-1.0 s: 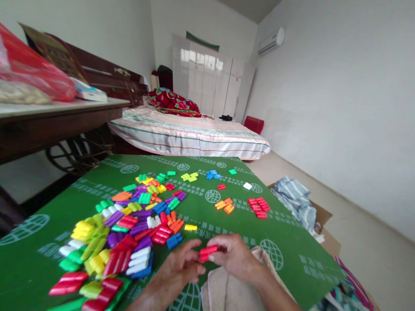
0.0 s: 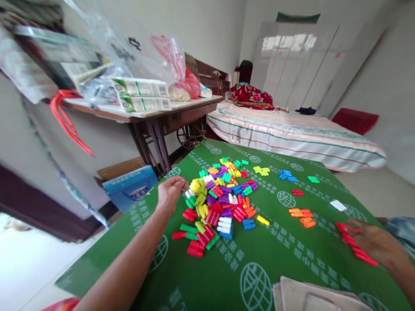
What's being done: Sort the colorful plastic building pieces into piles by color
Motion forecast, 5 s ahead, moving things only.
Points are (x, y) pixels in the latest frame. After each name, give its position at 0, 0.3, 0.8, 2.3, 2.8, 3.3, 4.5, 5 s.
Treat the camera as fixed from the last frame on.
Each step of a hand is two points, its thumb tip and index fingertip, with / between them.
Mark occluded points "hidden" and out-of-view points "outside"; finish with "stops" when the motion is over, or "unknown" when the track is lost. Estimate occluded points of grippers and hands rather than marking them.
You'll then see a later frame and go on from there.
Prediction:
red plastic building piece: (348, 229) (355, 237) (355, 237) hidden hidden hidden hidden hidden
red three-prong building piece: (239, 214) (239, 214) (238, 214) (359, 235) (361, 238) (362, 242) stops
narrow red building piece: hidden hidden hidden (234, 203) (234, 203) (235, 202) (384, 256) (380, 256)
right hand: (345, 227)/(343, 222) (300, 226)/(297, 221) (239, 221)/(242, 216) (370, 248)/(362, 239) (332, 238)/(329, 227) (238, 200)/(240, 204) (385, 250)/(387, 265) unknown

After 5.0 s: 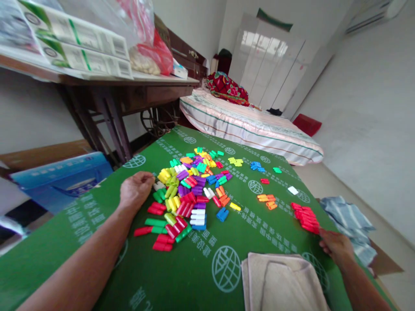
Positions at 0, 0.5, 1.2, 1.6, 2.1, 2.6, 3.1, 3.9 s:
narrow red building piece: (217, 201) (217, 201) (225, 199) (298, 202) (296, 205) stops
white three-prong building piece: (209, 193) (209, 193) (209, 193) (209, 193) (209, 193) (209, 193) (206, 190) (243, 207)

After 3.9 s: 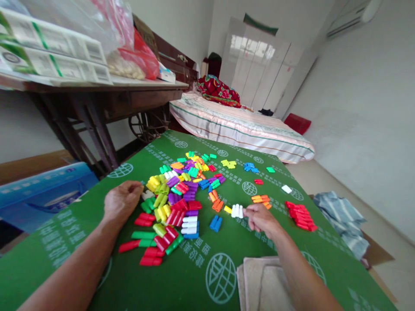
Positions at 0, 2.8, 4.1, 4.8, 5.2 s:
white three-prong building piece: (237, 211) (286, 189) stops
orange two-prong building piece: (218, 206) (218, 206) (255, 206) stops
right hand: (244, 210)/(244, 219) (272, 177)/(273, 174) (252, 209)/(256, 209) (205, 198)/(213, 197) (215, 200)/(219, 200)

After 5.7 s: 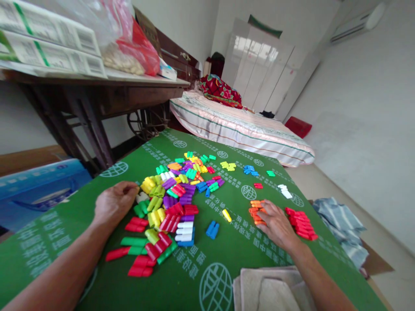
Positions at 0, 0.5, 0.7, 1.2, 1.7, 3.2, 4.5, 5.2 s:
dark red building piece: (191, 210) (191, 210) (191, 210) (191, 213) (196, 213) (257, 188) (259, 191) (259, 191)
dark red building piece: (176, 210) (176, 210) (176, 210) (176, 210) (176, 210) (176, 210) (176, 210) (206, 196)
right hand: (260, 224)/(256, 217) (263, 223)/(263, 220) (258, 226)/(259, 224) (197, 217)/(191, 215) (200, 222)/(199, 221) (257, 193)/(260, 195) (196, 215)/(193, 214) (210, 191)/(209, 190)

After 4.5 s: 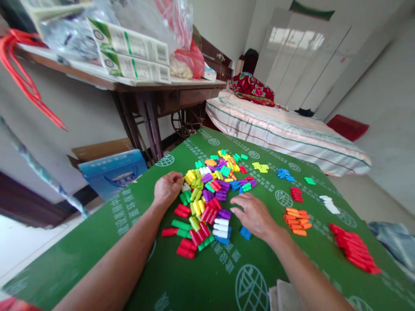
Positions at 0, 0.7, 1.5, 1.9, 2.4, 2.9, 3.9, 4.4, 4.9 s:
dark red building piece: (214, 205) (241, 191) (277, 187) (280, 182) (283, 181) (284, 182) stops
dark red three-prong building piece: (209, 215) (209, 215) (209, 215) (209, 215) (209, 215) (209, 215) (210, 205) (281, 190) (288, 191)
right hand: (233, 209)/(230, 206) (245, 188)/(244, 186) (277, 192)/(275, 185) (278, 186)/(280, 184) (281, 184)/(284, 183) (275, 179)/(276, 178) (212, 210)/(209, 203) (284, 194)/(276, 185) (292, 195)/(287, 192)

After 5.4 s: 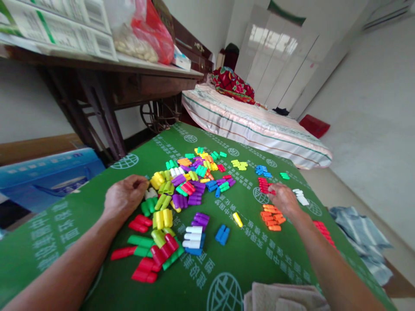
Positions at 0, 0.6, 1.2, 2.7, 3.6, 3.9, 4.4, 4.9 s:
dark red wide building piece: (165, 250) (165, 250) (162, 256) (188, 226) (233, 212) (248, 203) (275, 190) (274, 194)
left hand: (147, 183)/(146, 183) (147, 186)/(150, 187) (147, 188)/(151, 190) (178, 216)/(179, 217) (173, 200)/(170, 196) (163, 192)/(161, 191) (147, 184)/(147, 185) (145, 185)/(146, 187)
right hand: (269, 194)/(267, 194) (222, 245)/(216, 248) (151, 272)/(163, 251) (187, 232)/(193, 211) (233, 212)/(232, 211) (245, 204)/(244, 202) (275, 192)/(273, 184) (271, 194)/(270, 188)

